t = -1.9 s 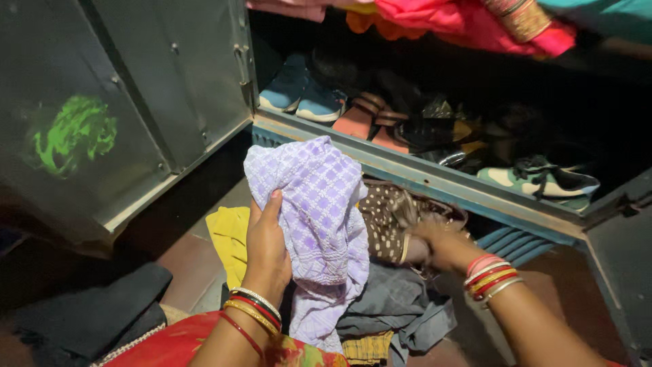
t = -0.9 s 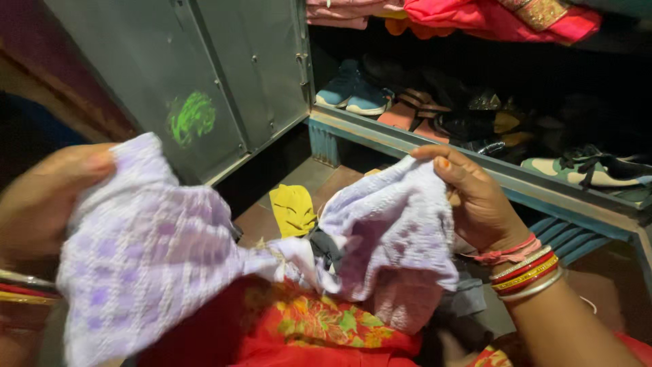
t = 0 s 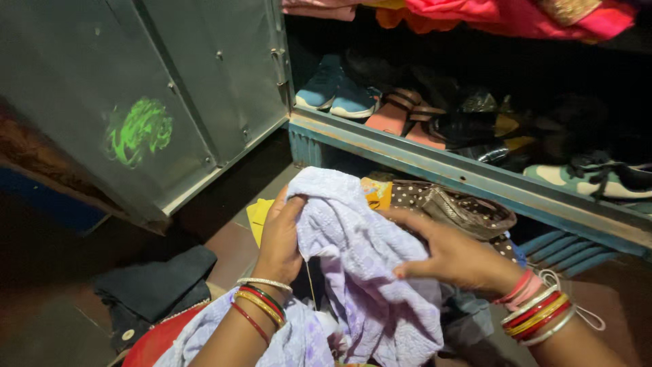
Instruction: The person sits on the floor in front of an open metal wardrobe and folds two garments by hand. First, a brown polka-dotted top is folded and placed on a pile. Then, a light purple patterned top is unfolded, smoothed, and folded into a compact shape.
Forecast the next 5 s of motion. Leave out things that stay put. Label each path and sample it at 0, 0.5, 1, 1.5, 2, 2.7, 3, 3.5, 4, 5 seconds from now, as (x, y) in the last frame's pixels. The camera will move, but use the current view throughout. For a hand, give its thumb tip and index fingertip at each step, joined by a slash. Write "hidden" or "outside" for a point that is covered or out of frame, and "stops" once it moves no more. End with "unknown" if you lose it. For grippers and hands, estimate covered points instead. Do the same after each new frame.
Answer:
light purple patterned top: (351, 265) (360, 222) (346, 214) (348, 253) (363, 256) (323, 251) (341, 258) (312, 259) (305, 253) (310, 256)
brown polka-dotted top: (448, 214) (448, 214) (448, 214) (448, 214) (448, 214) (448, 214) (448, 214) (448, 214) (442, 218) (471, 272)
left hand: (304, 198)/(313, 180) (317, 206)/(321, 192) (255, 193)/(247, 166) (338, 235)/(342, 197) (341, 229)/(327, 196) (281, 202)/(295, 183) (312, 213)/(335, 197) (256, 205)/(274, 193) (234, 205)/(249, 191) (250, 206)/(270, 192)
right hand: (396, 271)/(382, 217) (488, 172)/(481, 169) (469, 192)/(458, 145) (410, 240)/(402, 194) (426, 213)/(406, 192) (411, 223)/(402, 205) (390, 244)/(377, 223) (418, 215)/(410, 205) (419, 267)/(407, 207) (393, 268)/(391, 229)

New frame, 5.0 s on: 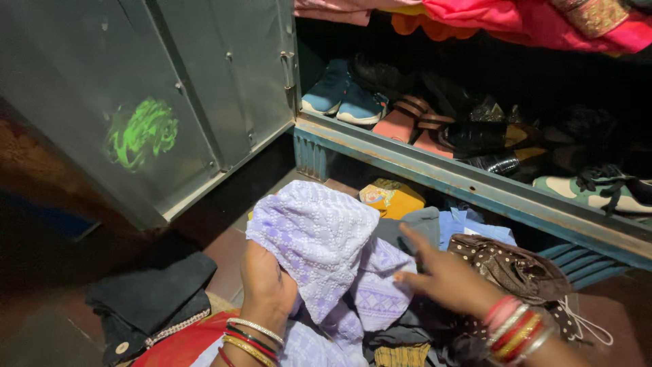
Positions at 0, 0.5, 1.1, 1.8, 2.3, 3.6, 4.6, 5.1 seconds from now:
light purple patterned top: (321, 265) (376, 257) (362, 268) (374, 271) (380, 261) (360, 260) (365, 239) (365, 240)
left hand: (260, 213)/(280, 199) (308, 234)/(318, 205) (326, 236)/(326, 220) (356, 273)/(348, 222) (375, 281)/(387, 239) (308, 244)/(305, 221) (381, 307)/(375, 271) (356, 242)/(357, 223)
right hand: (405, 278)/(401, 238) (499, 212)/(499, 179) (420, 310)/(404, 285) (418, 316)/(414, 285) (432, 247)/(425, 246) (474, 253)/(451, 240) (464, 231)/(453, 223) (422, 252)/(415, 223)

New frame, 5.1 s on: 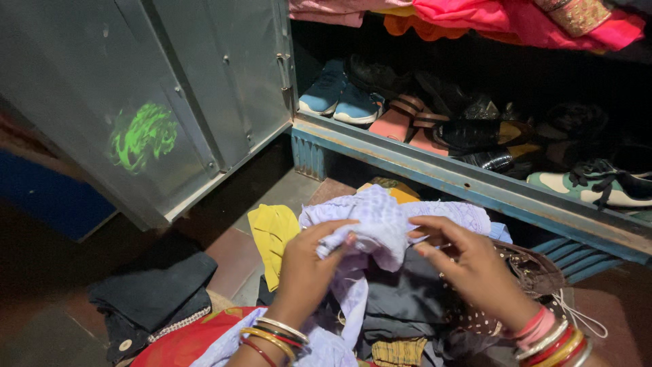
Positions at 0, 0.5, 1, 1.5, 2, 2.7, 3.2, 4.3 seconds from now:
light purple patterned top: (362, 240) (332, 243) (315, 236) (296, 231) (299, 233) (303, 235) (303, 227) (349, 257)
left hand: (353, 242)/(354, 223) (264, 203)/(283, 220) (209, 202)/(241, 209) (174, 207)/(208, 195) (180, 206)/(212, 194) (188, 203)/(217, 194) (184, 203)/(212, 194) (303, 224)/(300, 201)
right hand: (418, 251)/(410, 223) (416, 260)/(415, 248) (445, 239)/(455, 212) (450, 227)/(463, 197) (452, 245)/(448, 225) (463, 231)/(456, 216) (476, 230)/(470, 216) (570, 196)/(563, 189)

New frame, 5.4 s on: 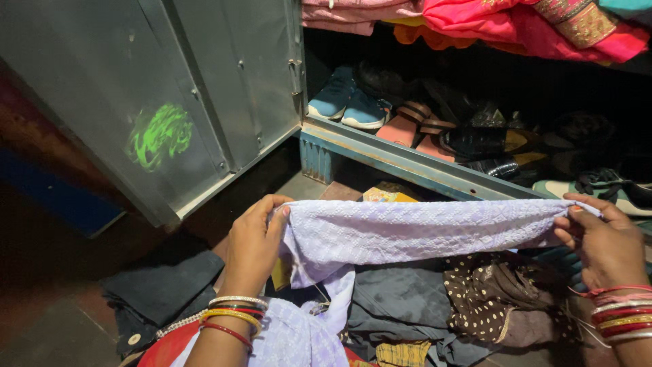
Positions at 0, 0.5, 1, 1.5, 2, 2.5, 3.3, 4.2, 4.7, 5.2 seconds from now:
light purple patterned top: (351, 243) (332, 218) (352, 241) (381, 250) (381, 254) (379, 253) (378, 253) (379, 247) (384, 242) (389, 245)
left hand: (285, 209)/(285, 203) (260, 195)/(264, 192) (328, 212)/(329, 210) (383, 267)/(388, 231) (378, 263)/(383, 244) (392, 268)/(384, 227) (390, 264)/(389, 229) (378, 225)/(382, 209) (382, 222)/(386, 210) (384, 232)/(390, 222)
right hand: (574, 208)/(570, 199) (550, 209)/(543, 201) (454, 228)/(446, 214) (409, 270)/(402, 237) (399, 276)/(401, 241) (408, 263)/(404, 240) (405, 258)/(406, 240) (409, 240)/(407, 221) (407, 242)/(406, 216) (403, 247)/(399, 234)

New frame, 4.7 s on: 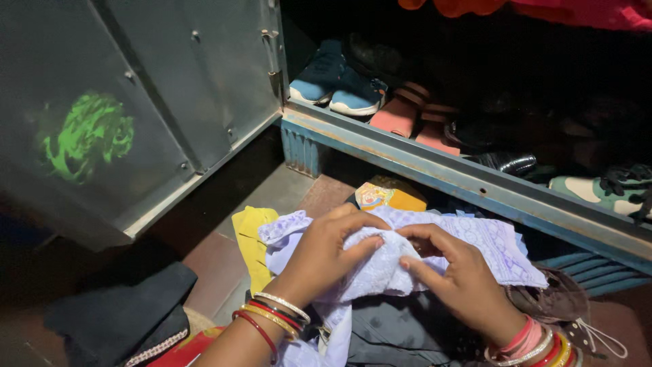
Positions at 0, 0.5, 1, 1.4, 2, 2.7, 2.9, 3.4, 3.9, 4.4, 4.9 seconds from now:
light purple patterned top: (377, 265) (382, 269) (374, 271) (383, 271) (381, 272) (383, 268) (383, 266) (382, 272) (342, 247) (319, 231) (316, 228)
left hand: (374, 243)/(378, 228) (376, 256)/(384, 243) (365, 251)/(370, 234) (382, 267)/(382, 242) (384, 264)/(383, 237) (386, 275)/(385, 251) (393, 285)/(389, 258) (382, 267)/(378, 250) (315, 201)/(318, 193) (251, 179)/(247, 166) (243, 177)/(240, 166)
right hand: (403, 264)/(401, 232) (398, 270)/(393, 253) (401, 270)/(398, 244) (407, 269)/(401, 254) (408, 270)/(404, 249) (399, 276)/(397, 267) (399, 278)/(397, 267) (395, 287)/(395, 261) (424, 280)/(418, 244) (471, 259)/(475, 250) (455, 297)/(460, 253)

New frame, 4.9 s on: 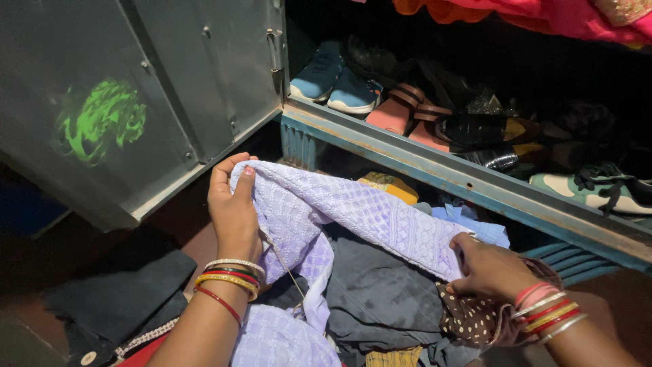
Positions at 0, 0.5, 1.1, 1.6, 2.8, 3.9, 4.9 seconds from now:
light purple patterned top: (318, 219) (317, 214) (321, 209) (323, 207) (373, 253) (375, 256) (384, 223)
left hand: (250, 168)/(247, 157) (247, 168)/(244, 157) (269, 165)/(262, 152) (266, 164)/(260, 152) (368, 227)/(367, 215) (383, 234)/(384, 222) (362, 201)/(384, 199)
right hand: (451, 289)/(456, 247) (491, 224)/(491, 211) (560, 183)/(550, 181) (545, 183)/(545, 175) (409, 259)/(406, 246) (405, 260)/(403, 250) (422, 241)/(417, 212)

